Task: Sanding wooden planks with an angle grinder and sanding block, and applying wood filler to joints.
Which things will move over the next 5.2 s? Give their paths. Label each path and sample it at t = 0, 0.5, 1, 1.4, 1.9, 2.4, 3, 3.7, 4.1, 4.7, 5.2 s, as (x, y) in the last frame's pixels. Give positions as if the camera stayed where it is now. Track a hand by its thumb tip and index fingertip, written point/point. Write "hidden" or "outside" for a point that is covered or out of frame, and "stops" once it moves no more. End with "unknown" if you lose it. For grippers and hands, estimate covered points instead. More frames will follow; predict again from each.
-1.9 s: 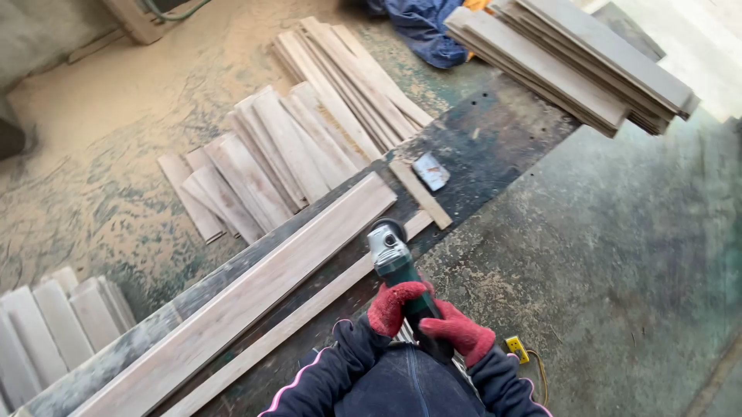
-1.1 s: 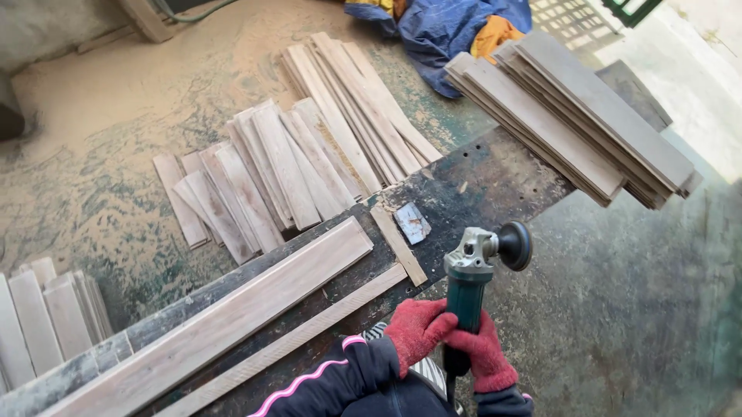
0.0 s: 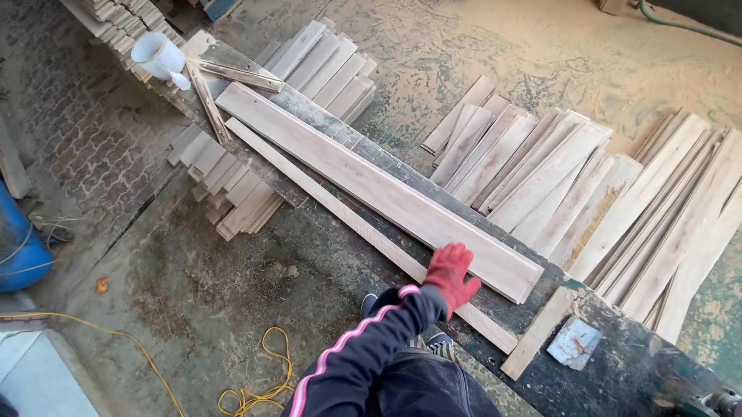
long wide pale wooden plank: (373, 189) (369, 199) (348, 208) (341, 186) stops
blue-grey sandpaper pad: (574, 343) (579, 341) (424, 235) (329, 170) (381, 188) (461, 239) (462, 237) (420, 241) (380, 216) (412, 201) (377, 200)
left hand: (478, 279)/(469, 254) (478, 266)/(474, 235) (370, 188)/(362, 164) (317, 139)/(311, 119) (316, 136)/(311, 117) stops

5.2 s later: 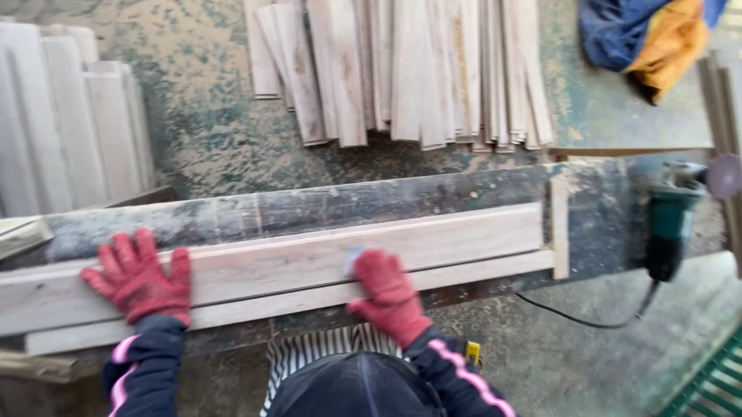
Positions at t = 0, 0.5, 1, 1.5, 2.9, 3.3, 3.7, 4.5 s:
blue-grey sandpaper pad: (364, 263) (324, 253) (285, 276) (65, 306) (56, 304) (317, 253) (200, 263) (310, 275)
left hand: (183, 251)/(141, 230) (183, 252)/(134, 231) outside outside (16, 323)/outside (11, 327)/outside stops
right hand: (354, 298)/(362, 255) (319, 291)/(316, 252) (285, 318)/(273, 278) (71, 372)/(66, 312) (56, 354)/(53, 298) (283, 258)/(309, 237) (175, 295)/(188, 259) (274, 299)/(293, 270)

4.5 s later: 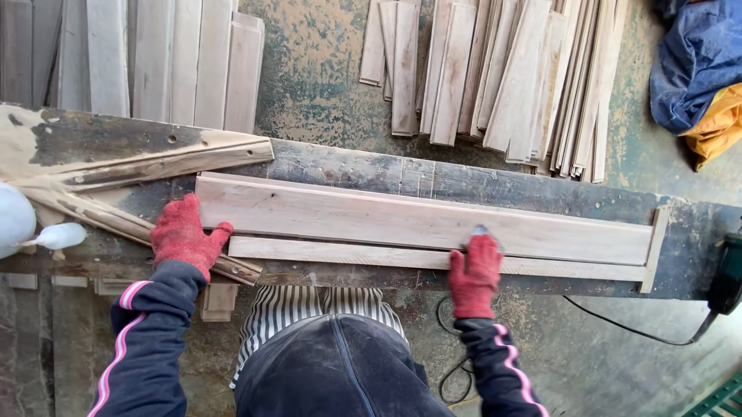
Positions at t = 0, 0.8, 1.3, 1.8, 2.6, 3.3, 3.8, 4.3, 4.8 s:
blue-grey sandpaper pad: (481, 240) (438, 243) (450, 242) (357, 225) (219, 195) (213, 191) (290, 194) (353, 206) (320, 231)
left hand: (228, 226)/(193, 201) (226, 230)/(189, 202) (224, 230)/(187, 204) (231, 229)/(197, 208) (212, 230)/(198, 209) (207, 229)/(193, 207) (200, 232)/(187, 210) (198, 235)/(183, 213) (196, 233)/(184, 226)
right hand: (443, 254)/(461, 234) (416, 263)/(436, 235) (426, 263)/(444, 239) (331, 268)/(341, 233) (216, 254)/(219, 210) (200, 247)/(207, 202) (265, 223)/(278, 201) (324, 221)/(340, 199) (296, 259)/(304, 229)

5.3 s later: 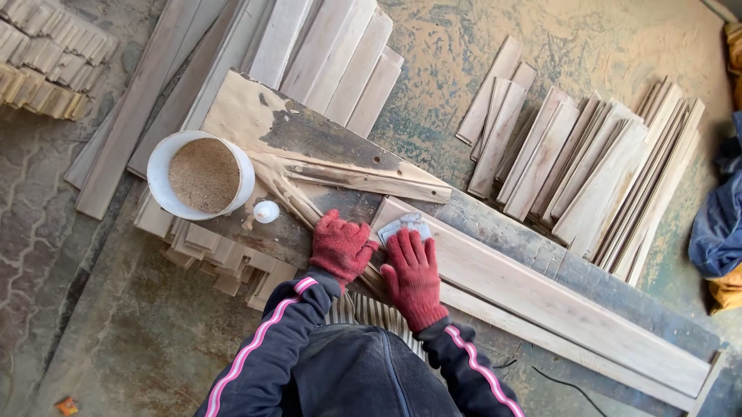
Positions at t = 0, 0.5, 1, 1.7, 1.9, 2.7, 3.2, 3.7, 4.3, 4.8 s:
blue-grey sandpaper pad: (405, 232) (393, 217) (391, 191) hidden hidden (385, 189) (369, 208) (374, 205) (369, 217) (365, 218)
left hand: (373, 243)/(369, 224) (372, 240)/(368, 225) (373, 243)/(360, 229) (376, 273)/(358, 262) (374, 274)/(357, 264) (376, 275)/(359, 260) (375, 292)/(362, 259) (369, 288)/(356, 258) (372, 286)/(358, 258) (373, 282)/(360, 254)
right hand: (379, 264)/(389, 236) (369, 245)/(377, 224) (404, 205)/(389, 197) (382, 215)/(381, 212) (381, 220)/(380, 223) (400, 205)/(387, 209) (377, 211)/(363, 219) (374, 200)/(362, 204) (369, 210)/(356, 213) (367, 213)/(356, 217)

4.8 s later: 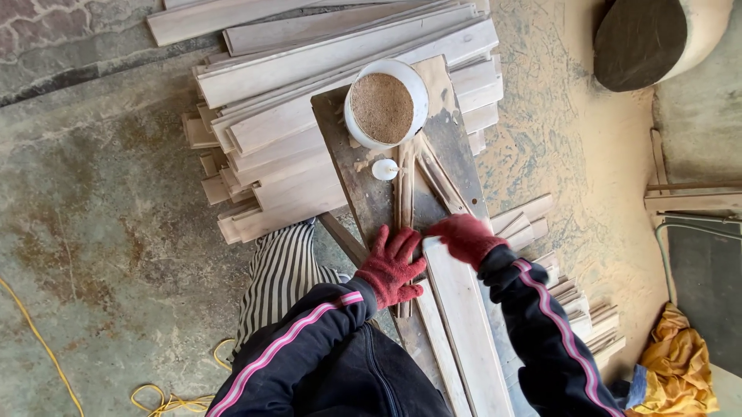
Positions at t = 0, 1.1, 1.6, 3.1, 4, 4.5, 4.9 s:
blue-grey sandpaper pad: (434, 240) hidden (457, 274) (419, 258) (502, 234) (461, 288) (465, 296)
left hand: (420, 292)/(419, 263) (443, 290)/(434, 251) (438, 293)/(439, 284) (411, 334)/(429, 284) (408, 332)/(429, 285) (418, 267)/(418, 242) (428, 247)/(436, 236)
right hand: (439, 237)/(426, 234) (468, 277)/(456, 275) (455, 282)/(460, 269) (424, 248)/(415, 251) (498, 243)/(500, 228) (443, 299)/(462, 288) (433, 300)/(475, 297)

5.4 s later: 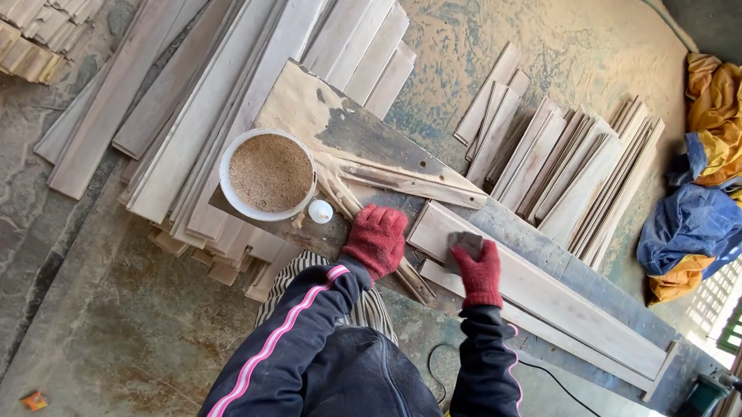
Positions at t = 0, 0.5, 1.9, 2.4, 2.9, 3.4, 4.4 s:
blue-grey sandpaper pad: (465, 247) (448, 214) (442, 210) (439, 212) (424, 232) (421, 228) (434, 225)
left hand: (403, 235)/(407, 217) (397, 225)/(403, 200) (396, 229)/(403, 200) (397, 228)/(403, 200) (397, 228)/(403, 201) (412, 245)/(405, 239) (415, 243)/(407, 238)
right hand: (452, 249)/(472, 242) (429, 212)/(446, 204) (423, 211)/(440, 215) (417, 217)/(435, 221) (405, 234)/(426, 230) (406, 233)/(425, 230) (415, 225)/(435, 231)

